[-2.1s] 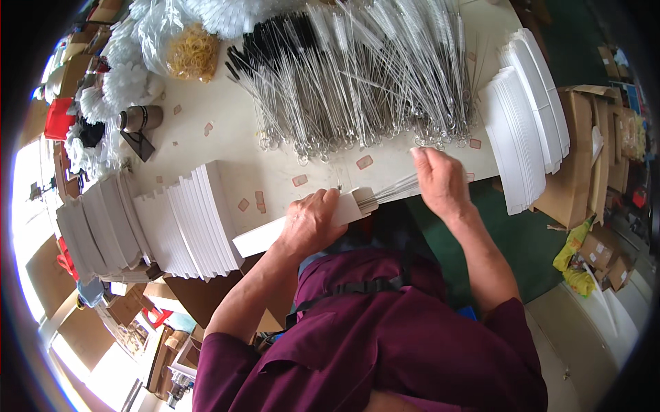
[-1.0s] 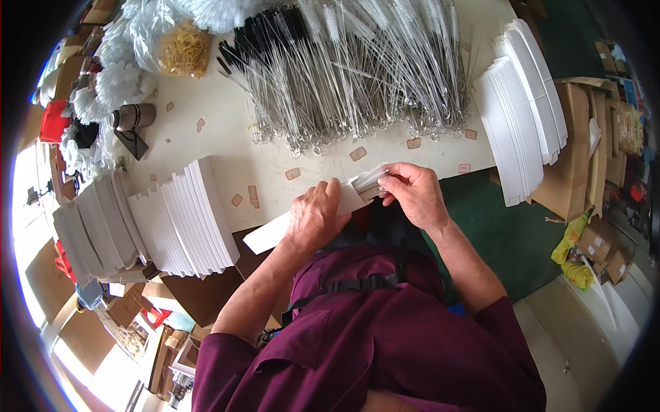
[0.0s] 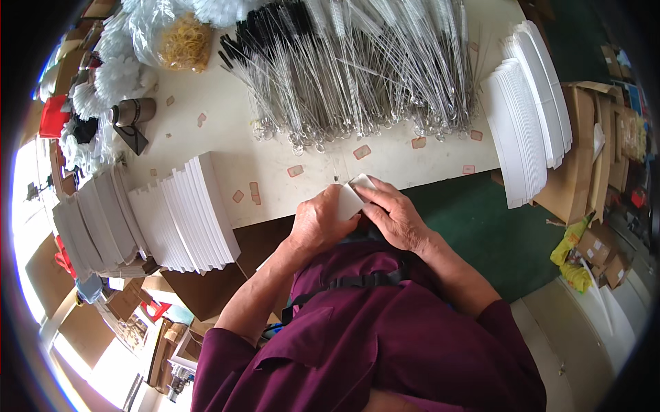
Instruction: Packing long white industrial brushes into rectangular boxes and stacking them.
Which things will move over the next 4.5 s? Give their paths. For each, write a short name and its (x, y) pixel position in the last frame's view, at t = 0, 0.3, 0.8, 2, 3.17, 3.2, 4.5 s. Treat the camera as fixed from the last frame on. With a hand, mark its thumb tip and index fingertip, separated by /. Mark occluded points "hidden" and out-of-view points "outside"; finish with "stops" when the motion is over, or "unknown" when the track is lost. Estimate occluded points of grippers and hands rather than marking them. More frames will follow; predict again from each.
long white cardboard box: (325, 219) (337, 216) (354, 215) (352, 210) (353, 207) (352, 207) (222, 209)
left hand: (357, 216)/(341, 193) (359, 225)/(344, 186) (371, 226)/(363, 190) (366, 216)/(349, 193) (361, 215)/(349, 191) (361, 215)/(349, 191) (214, 192)/(193, 179)
right hand: (366, 205)/(361, 184) (371, 206)/(355, 196) (373, 197)/(370, 189) (361, 200)/(361, 197) (357, 211)/(360, 185) (357, 210)/(360, 185) (428, 180)/(432, 173)

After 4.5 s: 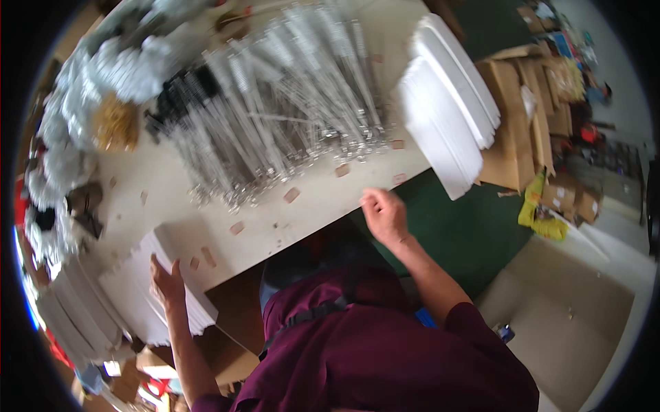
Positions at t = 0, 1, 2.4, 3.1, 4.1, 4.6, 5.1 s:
flat white box blank: hidden (351, 145) (254, 244) (262, 243) (255, 252) (260, 251) (266, 251)
left hand: (174, 261)/(151, 254) (324, 225)/(324, 192) (289, 226)/(277, 210) (293, 235)/(282, 217) (287, 248)/(274, 222) (308, 238)/(295, 222) (306, 245)/(290, 234)
right hand: (365, 200)/(368, 192) (403, 191)/(408, 155) (304, 213)/(308, 184) (314, 202)/(315, 196) (306, 216)/(308, 221) (314, 234)/(291, 206) (315, 242)/(293, 211)

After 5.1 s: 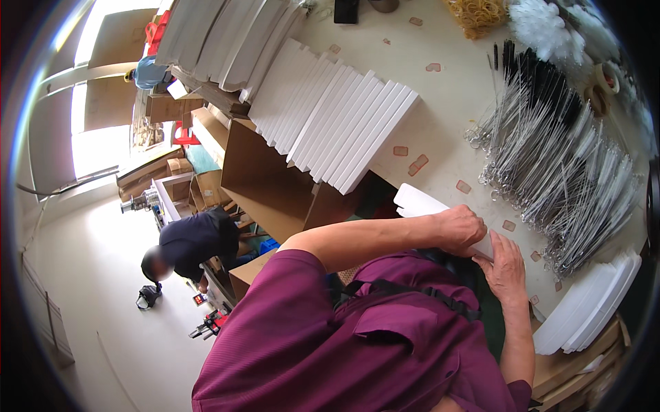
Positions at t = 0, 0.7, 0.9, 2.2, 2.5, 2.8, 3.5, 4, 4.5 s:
flat white box blank: (445, 218) (475, 234) (483, 243) (486, 275) (493, 271) (504, 265) (467, 211) (476, 227) (476, 227)
long white cardboard box: (311, 110) (311, 110) (311, 110) (311, 110) (311, 110) (311, 110) (311, 110) (324, 112) (326, 110)
left hand: (469, 254)/(472, 235) (452, 249)/(458, 228) (455, 252)/(455, 236) (422, 251)/(412, 241) (425, 236)/(415, 233) (443, 254)/(442, 243) (401, 164)/(399, 154) (297, 167)/(294, 164) (295, 158)/(297, 157)
right hand: (476, 261)/(495, 231) (475, 265)/(487, 241) (469, 262)/(480, 242) (505, 260)/(506, 279) (512, 263)/(516, 283) (506, 250)/(512, 272) (498, 251)/(508, 249) (495, 238)/(499, 240) (494, 231)/(499, 236)

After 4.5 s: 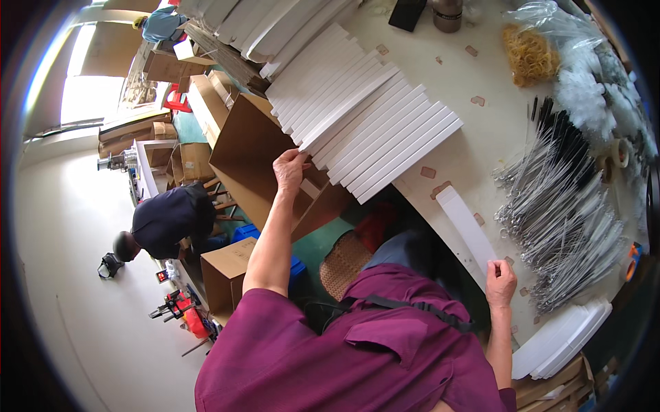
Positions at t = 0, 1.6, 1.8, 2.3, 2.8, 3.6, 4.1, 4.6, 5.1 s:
long white cardboard box: (349, 108) (515, 159) (526, 184) (500, 243) (480, 253) (474, 259) (474, 259) (471, 265) (468, 267)
left hand: (305, 151)/(306, 150) (532, 227)/(549, 208) (536, 255)/(557, 235) (485, 264)/(515, 212) (476, 268)/(500, 222) (499, 266)/(520, 232) (501, 264)/(513, 241) (497, 272)/(512, 245) (496, 274)/(506, 245)
right hand: (490, 263)/(493, 268) (537, 201)/(520, 159) (498, 202)/(522, 172) (496, 258)/(511, 225) (518, 259)/(542, 248) (515, 258)/(512, 255) (517, 260)/(529, 246) (519, 263)/(518, 253) (509, 260)/(508, 257)

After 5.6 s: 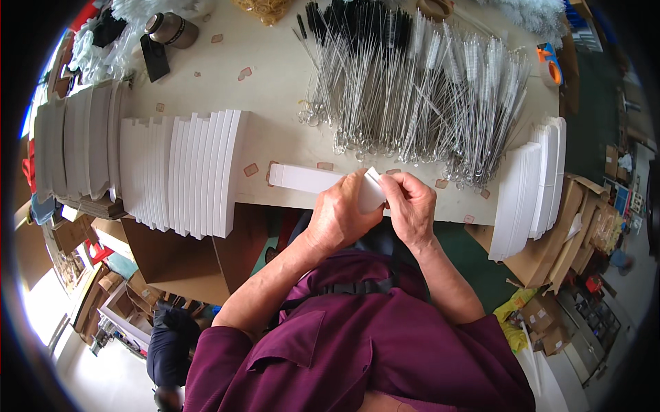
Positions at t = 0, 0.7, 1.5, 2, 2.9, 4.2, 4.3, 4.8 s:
long white cardboard box: (342, 218) (341, 219) (347, 214) (367, 201) (162, 174) (174, 176) stops
left hand: (374, 204)/(364, 171) (375, 206)/(367, 169) (375, 207)/(364, 171) (378, 205)/(368, 173) (163, 176)/(158, 176) (171, 227)/(175, 232) (169, 233)/(169, 237) (294, 208)/(288, 188)
right hand: (382, 178)/(379, 184) (384, 181)/(371, 167) (374, 191)/(369, 172) (383, 191)/(379, 168) (347, 194)/(346, 192) (376, 198)/(376, 173) (377, 199)/(377, 172) (371, 199)/(371, 173)

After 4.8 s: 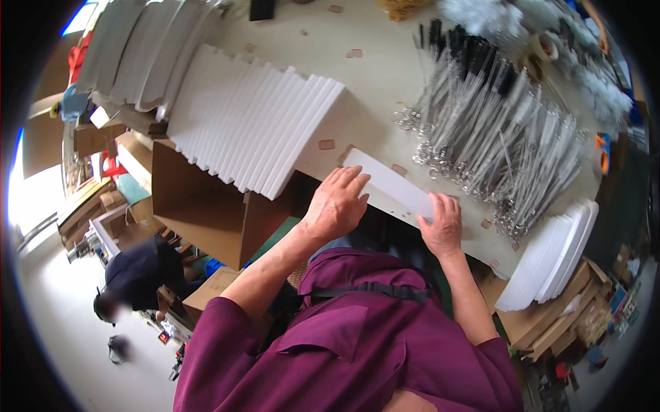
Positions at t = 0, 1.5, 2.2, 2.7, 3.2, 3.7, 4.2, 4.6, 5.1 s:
flat white box blank: (399, 188) (429, 190) stops
small bunch of black-tipped wire brushes: hidden hidden (428, 80) (418, 73) (421, 73) (420, 75) (504, 155) (515, 205) (507, 250)
left hand: (364, 197)/(367, 176) (407, 120)/(397, 120) (414, 125)/(407, 117) (406, 112)/(399, 113) (414, 108)/(414, 109) (384, 152)/(388, 147) (424, 169)/(424, 174) (449, 193)/(440, 201) (447, 229)/(438, 232)
right hand: (425, 216)/(436, 193) (431, 167)/(435, 152) (430, 128)/(435, 118) (428, 126)/(427, 121) (412, 101)/(409, 90) (420, 80)/(399, 79) (526, 147)/(513, 138) (533, 200)/(521, 191) (524, 250)/(512, 242)

